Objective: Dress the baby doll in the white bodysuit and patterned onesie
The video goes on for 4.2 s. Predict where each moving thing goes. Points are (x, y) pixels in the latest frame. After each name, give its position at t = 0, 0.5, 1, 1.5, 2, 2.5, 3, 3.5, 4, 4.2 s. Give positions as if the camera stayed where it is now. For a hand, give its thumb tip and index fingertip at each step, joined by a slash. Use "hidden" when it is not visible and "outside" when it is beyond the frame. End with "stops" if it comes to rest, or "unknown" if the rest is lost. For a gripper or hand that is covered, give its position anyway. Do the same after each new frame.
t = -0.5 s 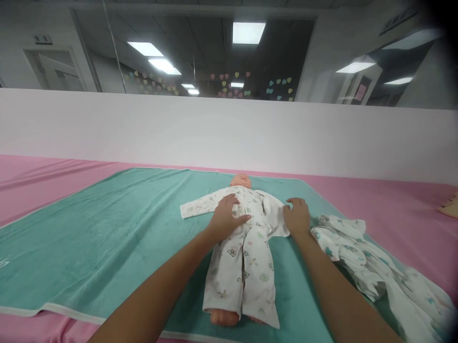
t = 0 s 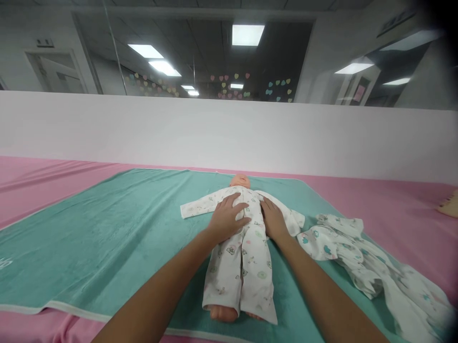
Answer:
white patterned baby top: (243, 204) (240, 204) (241, 205) (242, 205) (239, 207) (221, 216) (221, 217) (221, 218) (247, 213) (250, 213)
left hand: (248, 218)/(245, 210) (226, 205)/(224, 210) (188, 203)/(190, 201) (217, 204)/(216, 193) (211, 202)/(210, 200) (202, 201)/(203, 195) (200, 203)/(199, 194) (197, 204)/(203, 203) (198, 205)/(204, 204) (204, 200)/(209, 194)
right hand: (264, 213)/(260, 202) (262, 216)/(259, 201) (267, 207)/(262, 199) (220, 200)/(219, 201) (215, 204)/(214, 203) (215, 201)/(217, 198) (220, 196)/(223, 192) (222, 193)/(221, 191) (277, 210)/(274, 202) (294, 206)/(294, 209)

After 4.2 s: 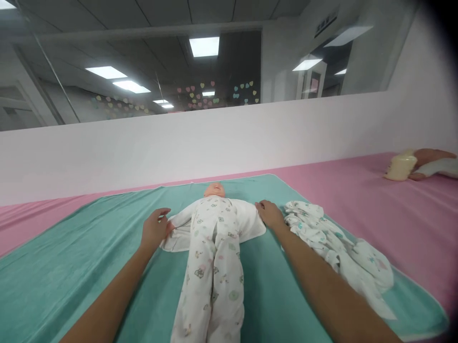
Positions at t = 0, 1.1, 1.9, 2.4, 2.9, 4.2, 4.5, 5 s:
baby doll with white cloth body: (215, 215) (209, 218) (198, 218) (193, 219) (197, 221) (189, 224) stops
white patterned baby top: (218, 221) (236, 221) (231, 223) (228, 223) hidden (202, 228) stops
white patterned baby pants: (213, 267) (213, 267) (213, 267) (213, 267) (213, 267) (188, 282) (197, 277) (201, 276)
left hand: (164, 221)/(170, 213) (228, 217)/(232, 204) (222, 206)/(222, 201) (215, 202)/(212, 200) (224, 209)/(222, 202) (185, 243)/(185, 222) (183, 217)/(183, 207) (185, 213)/(183, 209)
right hand: (257, 204)/(259, 206) (275, 196)/(273, 205) (277, 199)/(277, 205) (280, 200)/(280, 203) unknown

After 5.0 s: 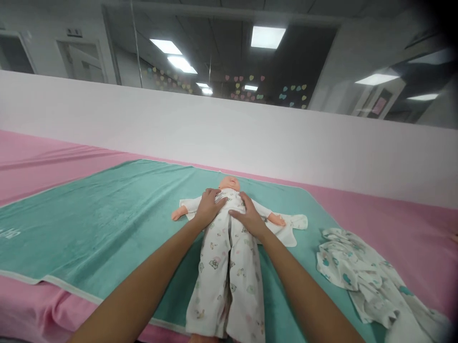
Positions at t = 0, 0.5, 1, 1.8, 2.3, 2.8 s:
white patterned baby pants: (229, 262) (229, 254) (231, 257) (229, 261) (231, 270) (229, 283)
left hand: (225, 198)/(222, 193) (225, 198)/(221, 192) (226, 199)/(222, 202) (210, 227)/(213, 211) (209, 227)/(207, 226) (208, 235)/(201, 237)
right hand: (231, 212)/(238, 193) (229, 198)/(236, 189) (232, 199)/(244, 205) (247, 231)/(252, 225) (250, 227)/(254, 232) (248, 244)/(249, 244)

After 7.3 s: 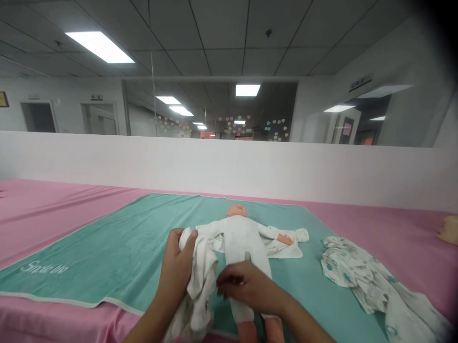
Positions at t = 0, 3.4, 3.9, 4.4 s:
baby doll with white cloth body: (241, 238) (143, 214) stops
white patterned baby top: (266, 243) (266, 243) (259, 246) (244, 248)
white patterned baby pants: (197, 286) (204, 255) stops
left hand: (195, 229)/(191, 235) (107, 225)/(111, 224) unknown
right hand: (224, 287)/(220, 288) (155, 214)/(156, 214) (206, 224)/(208, 218) (269, 230)/(272, 224)

